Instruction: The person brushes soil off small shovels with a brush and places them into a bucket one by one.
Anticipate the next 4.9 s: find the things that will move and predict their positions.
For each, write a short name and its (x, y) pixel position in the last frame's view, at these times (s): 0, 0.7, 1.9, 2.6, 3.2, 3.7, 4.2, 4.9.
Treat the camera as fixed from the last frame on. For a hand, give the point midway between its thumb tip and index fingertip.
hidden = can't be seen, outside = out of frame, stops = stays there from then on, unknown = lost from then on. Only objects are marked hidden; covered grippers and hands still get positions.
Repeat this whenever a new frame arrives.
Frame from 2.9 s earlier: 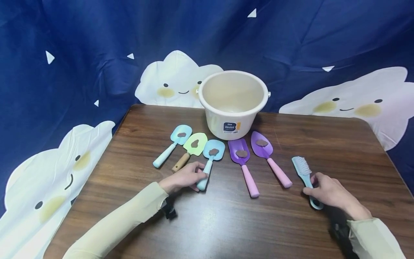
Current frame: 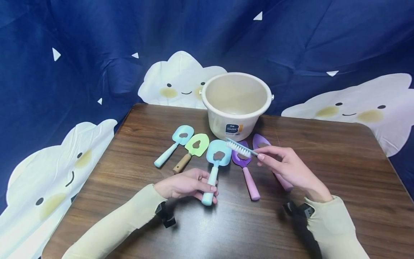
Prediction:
light blue shovel: (215, 168) (215, 171) (215, 175) (214, 176) (213, 177) (213, 178) (211, 179) (210, 182)
blue scrub brush: (251, 153) (236, 164) (233, 166) (231, 164) (231, 164) (232, 161) (231, 158) (231, 155)
left hand: (221, 189) (221, 194) (222, 200) (222, 200) (221, 201) (221, 202) (218, 203) (216, 206)
right hand: (261, 155) (245, 166) (240, 166) (238, 165) (238, 164) (239, 161) (237, 158) (237, 155)

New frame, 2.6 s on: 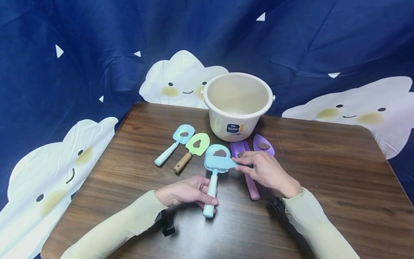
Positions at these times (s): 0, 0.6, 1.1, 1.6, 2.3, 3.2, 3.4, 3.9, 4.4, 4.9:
blue scrub brush: (232, 164) (232, 164) (233, 160) (232, 157) (232, 154) (238, 148) (233, 155) (228, 162) (229, 157) (234, 147)
right hand: (239, 165) (239, 164) (239, 161) (237, 157) (237, 155) (244, 150) (240, 157) (234, 164) (236, 159) (241, 149)

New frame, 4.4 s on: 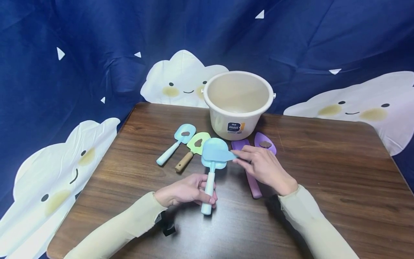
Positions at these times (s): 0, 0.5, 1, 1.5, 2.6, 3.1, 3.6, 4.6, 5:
blue scrub brush: (230, 156) (234, 146) (232, 151) (228, 161) (233, 147) (228, 159) (228, 161) (230, 158) (235, 149)
right hand: (237, 157) (242, 148) (238, 153) (234, 163) (239, 150) (234, 162) (234, 164) (236, 160) (242, 151)

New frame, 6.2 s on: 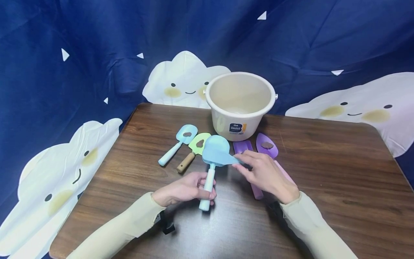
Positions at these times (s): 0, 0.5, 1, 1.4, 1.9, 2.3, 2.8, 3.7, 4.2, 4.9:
light blue shovel: (212, 170) (212, 170) (212, 172) (212, 173) (212, 172) (210, 172) (208, 170) (204, 165) (208, 163) (208, 164)
blue scrub brush: (231, 160) (230, 160) (232, 157) (236, 150) (239, 147) (243, 145) (246, 143) (239, 148) (233, 159) (234, 159)
left hand: (219, 192) (220, 193) (219, 195) (219, 197) (218, 197) (218, 194) (215, 187) (213, 180) (217, 176) (215, 181)
right hand: (238, 163) (237, 163) (239, 159) (243, 153) (247, 150) (251, 149) (254, 147) (247, 153) (241, 162) (241, 162)

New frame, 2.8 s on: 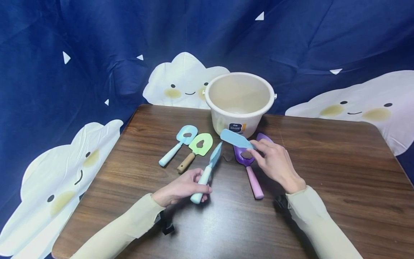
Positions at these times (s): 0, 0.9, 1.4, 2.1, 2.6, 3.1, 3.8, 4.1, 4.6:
blue scrub brush: (246, 143) (238, 148) (232, 159) (234, 158) (242, 146) (239, 148) (225, 163) (227, 158) (236, 146)
left hand: (215, 187) (213, 180) (217, 176) (215, 181) (214, 186) (216, 186) (220, 189) (219, 187) (216, 189)
right hand: (254, 147) (247, 152) (240, 162) (241, 161) (248, 151) (245, 153) (232, 165) (234, 161) (241, 149)

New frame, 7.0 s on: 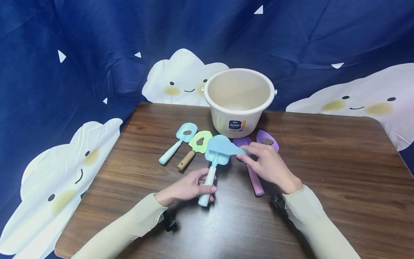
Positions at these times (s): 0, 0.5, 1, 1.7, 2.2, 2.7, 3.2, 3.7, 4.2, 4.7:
blue scrub brush: (235, 150) (232, 160) (237, 152) (237, 149) (231, 159) (239, 149) (243, 140) (225, 161) (228, 160) (240, 149)
right hand: (242, 155) (241, 163) (245, 157) (243, 153) (240, 163) (245, 154) (249, 146) (234, 164) (236, 163) (246, 156)

